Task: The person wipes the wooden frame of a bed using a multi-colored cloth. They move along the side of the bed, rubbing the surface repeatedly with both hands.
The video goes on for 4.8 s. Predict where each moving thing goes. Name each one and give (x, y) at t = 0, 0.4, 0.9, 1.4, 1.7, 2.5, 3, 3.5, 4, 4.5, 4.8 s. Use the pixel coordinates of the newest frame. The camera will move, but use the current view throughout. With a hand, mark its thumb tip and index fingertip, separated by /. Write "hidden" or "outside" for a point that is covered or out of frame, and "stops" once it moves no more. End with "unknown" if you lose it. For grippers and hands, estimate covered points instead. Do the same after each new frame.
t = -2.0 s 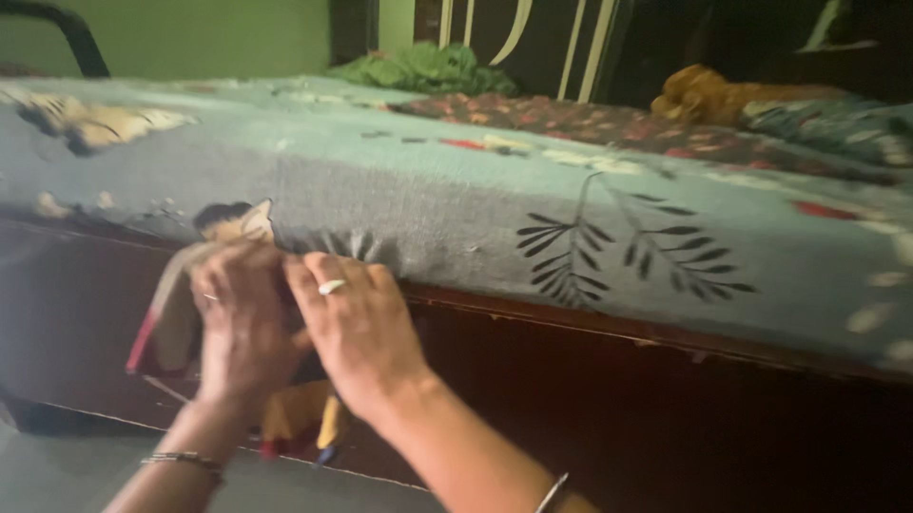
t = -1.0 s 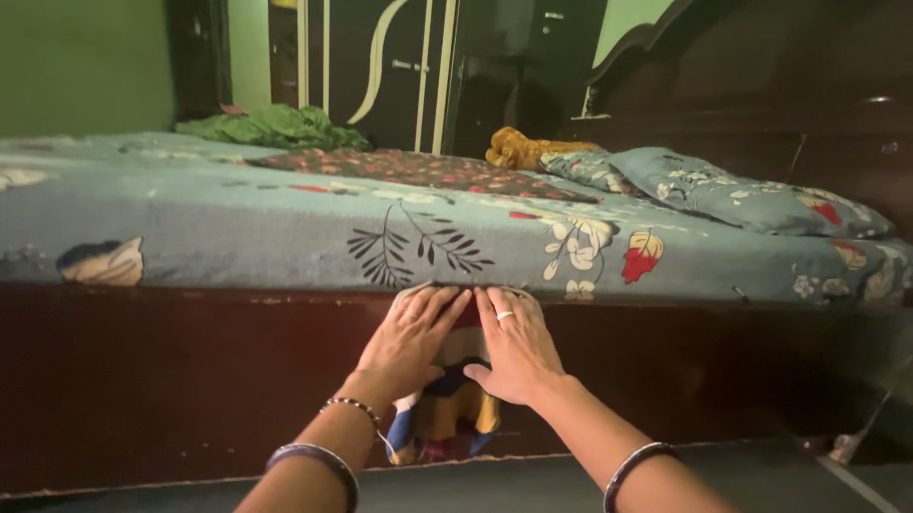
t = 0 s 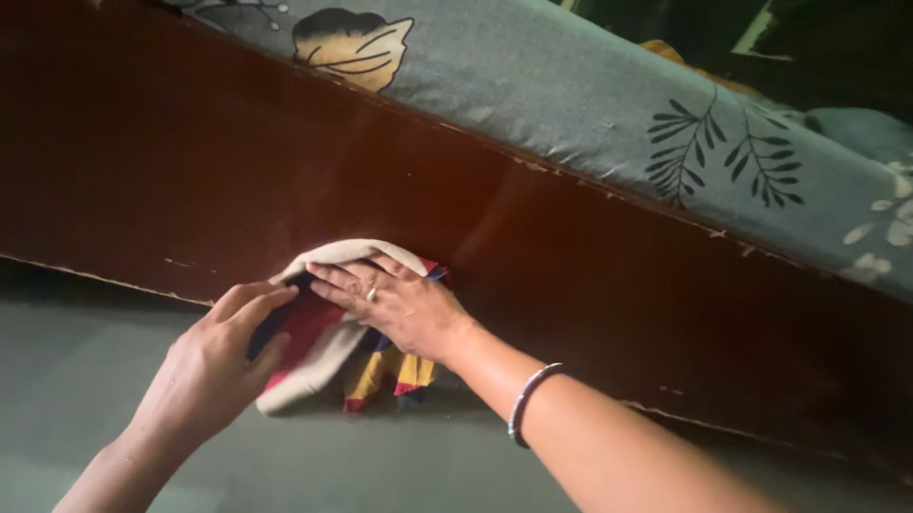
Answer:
multi-colored striped cloth: (347, 325) (285, 301) (301, 336) (171, 263) (167, 310) (10, 217) (204, 293) (371, 284) (55, 7) (243, 213) (234, 203)
left hand: (289, 341)/(292, 289) (244, 304)/(206, 241) (206, 317)/(143, 256) (124, 277)/(32, 242) (156, 302)/(63, 252) (62, 238)/outside (178, 249)/(103, 212) (322, 282)/(245, 188) outside (134, 185)/(95, 142) (88, 173)/(83, 130)
right hand: (365, 311)/(316, 277) (258, 298)/(232, 234) (328, 354)/(248, 304) (165, 288)/(104, 202) (177, 342)/(101, 287) (29, 248)/outside (238, 333)/(169, 274) (393, 302)/(331, 208) outside (289, 246)/(247, 101) (206, 229)/(199, 74)

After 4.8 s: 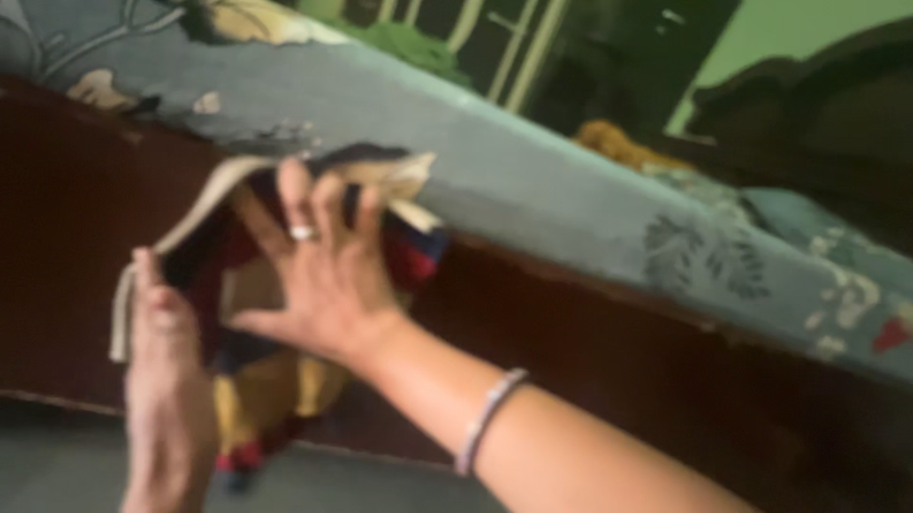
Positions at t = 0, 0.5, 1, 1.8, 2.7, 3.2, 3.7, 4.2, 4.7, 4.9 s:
multi-colored striped cloth: (271, 299) (45, 247) (451, 328) (409, 299) (498, 351) (682, 413) (716, 415) (725, 424) (735, 428) (712, 415)
left hand: (160, 293)/(139, 244) (23, 300)/outside (438, 326)/(392, 256) (404, 211)/(384, 211) (515, 276)/(472, 252) (721, 395)/(685, 331) (750, 407)/(707, 335) (746, 415)/(703, 341) (721, 421)/(726, 355) (688, 411)/(685, 341)
right hand: (242, 324)/(248, 188) (13, 253)/outside (444, 334)/(449, 242) (431, 269)/(440, 218) (548, 323)/(530, 268) (711, 388)/(710, 337) (750, 393)/(758, 350) (754, 400)/(762, 359) (766, 407)/(776, 367) (713, 405)/(743, 351)

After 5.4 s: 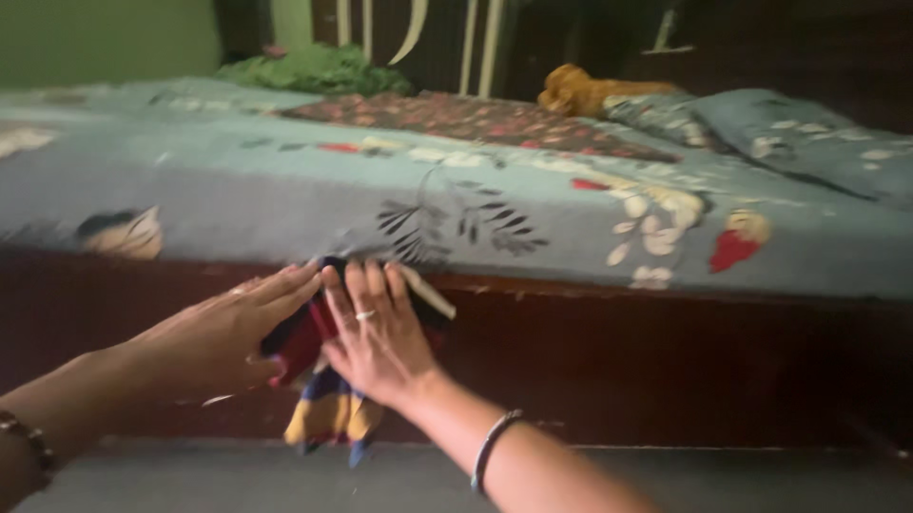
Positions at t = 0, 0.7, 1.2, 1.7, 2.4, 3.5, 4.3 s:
multi-colored striped cloth: (335, 349) (222, 355) (323, 419) (323, 348) (189, 410) (440, 348) (61, 326)
left hand: (280, 372)/(315, 271) (200, 447)/(184, 388) (243, 478)/(217, 385) (296, 452)/(263, 346) (183, 461)/(160, 390) (431, 387)/(395, 284) outside
right hand: (321, 349)/(329, 270) (217, 341)/(160, 330) (328, 416)/(268, 418) (320, 341)/(257, 331) (168, 411)/(99, 382) (431, 303)/(399, 275) outside

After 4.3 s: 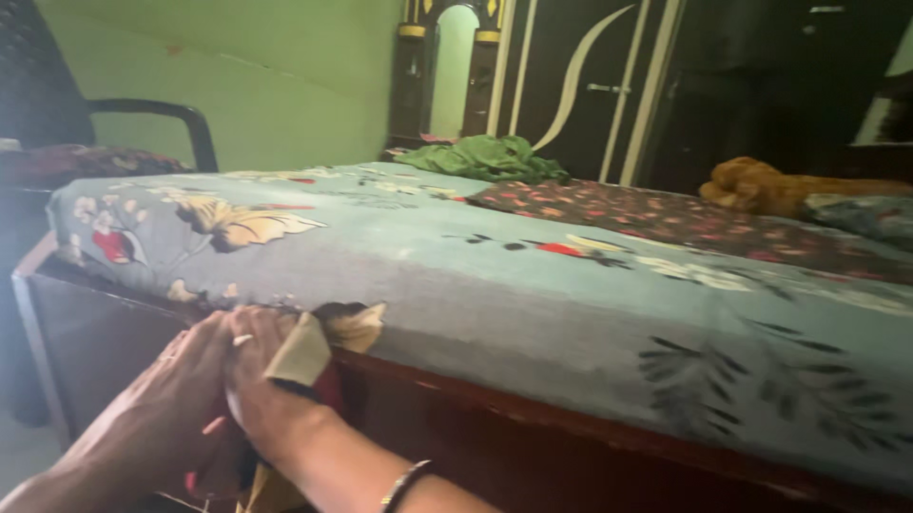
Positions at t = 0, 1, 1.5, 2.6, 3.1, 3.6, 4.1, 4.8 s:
multi-colored striped cloth: (285, 399) (439, 471) (411, 506) (137, 376) (248, 426) (472, 486) outside (528, 498)
left hand: (228, 417)/(229, 327) (421, 474)/(420, 346) outside/(383, 365) (95, 374)/(96, 291) (225, 423)/(224, 319) (438, 487)/(439, 359) outside/(491, 390) (473, 502)/(476, 376)
right hand: (223, 379)/(239, 314) (445, 420)/(425, 355) (387, 472)/(394, 365) (104, 350)/(111, 288) (225, 415)/(236, 315) (450, 465)/(451, 364) (445, 510)/(523, 391) (474, 470)/(501, 384)

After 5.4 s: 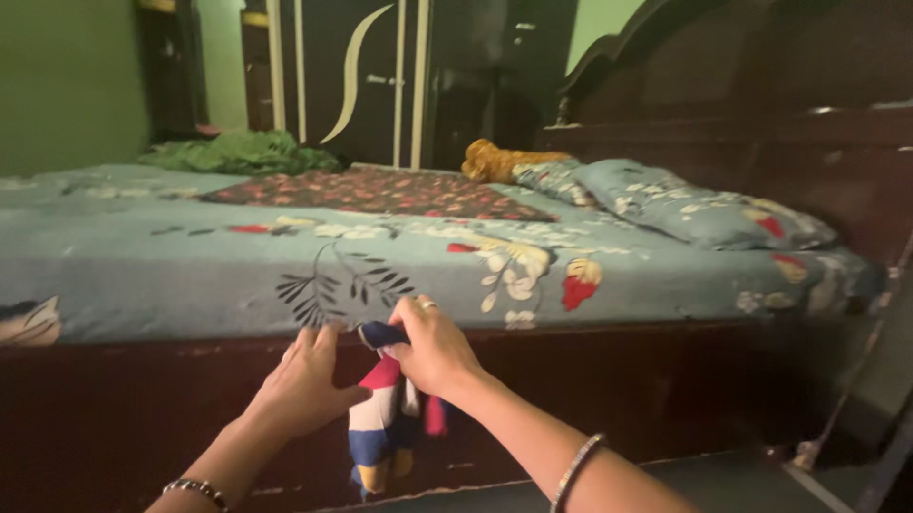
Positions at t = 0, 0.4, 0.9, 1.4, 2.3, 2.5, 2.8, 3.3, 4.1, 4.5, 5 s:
multi-colored striped cloth: (388, 399) (449, 377) (447, 363) (427, 375) (312, 380) (403, 375) (536, 378) (484, 380) (185, 390) (225, 387) (409, 384)
left hand: (368, 393)/(348, 325) (422, 336)/(417, 342) (426, 297)/(411, 293) (357, 312)/(349, 289) (289, 356)/(286, 324) (393, 363)/(393, 331) (519, 355)/(520, 328) (462, 357)/(473, 337) (144, 349)/(140, 323) (199, 347)/(199, 329) (405, 350)/(395, 326)
right hand: (390, 346)/(398, 322) (448, 314)/(467, 307) (493, 291)/(508, 300) (433, 345)/(447, 298) (292, 359)/(289, 322) (391, 357)/(393, 316) (532, 362)/(535, 322) (463, 363)/(483, 332) (159, 361)/(163, 326) (219, 362)/(219, 332) (414, 349)/(414, 323)

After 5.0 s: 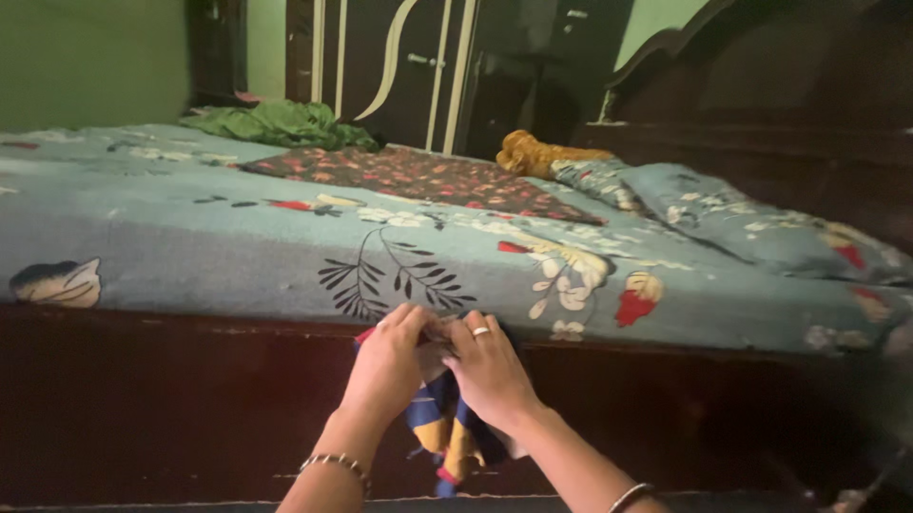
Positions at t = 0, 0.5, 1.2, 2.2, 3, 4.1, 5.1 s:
multi-colored striped cloth: (439, 396) (449, 406) (462, 346) (659, 408) (779, 409) (711, 386) (548, 399)
left hand: (438, 360)/(430, 334) (488, 324)/(477, 320) (483, 196)/(475, 195) (681, 351)/(661, 336) (781, 367)/(785, 350) (701, 352)/(716, 335) (540, 368)/(545, 339)
right hand: (446, 359)/(448, 331) (507, 350)/(523, 333) (532, 307)/(542, 305) (678, 368)/(675, 328) (808, 352)/(817, 348) (728, 357)/(737, 338) (554, 392)/(562, 343)

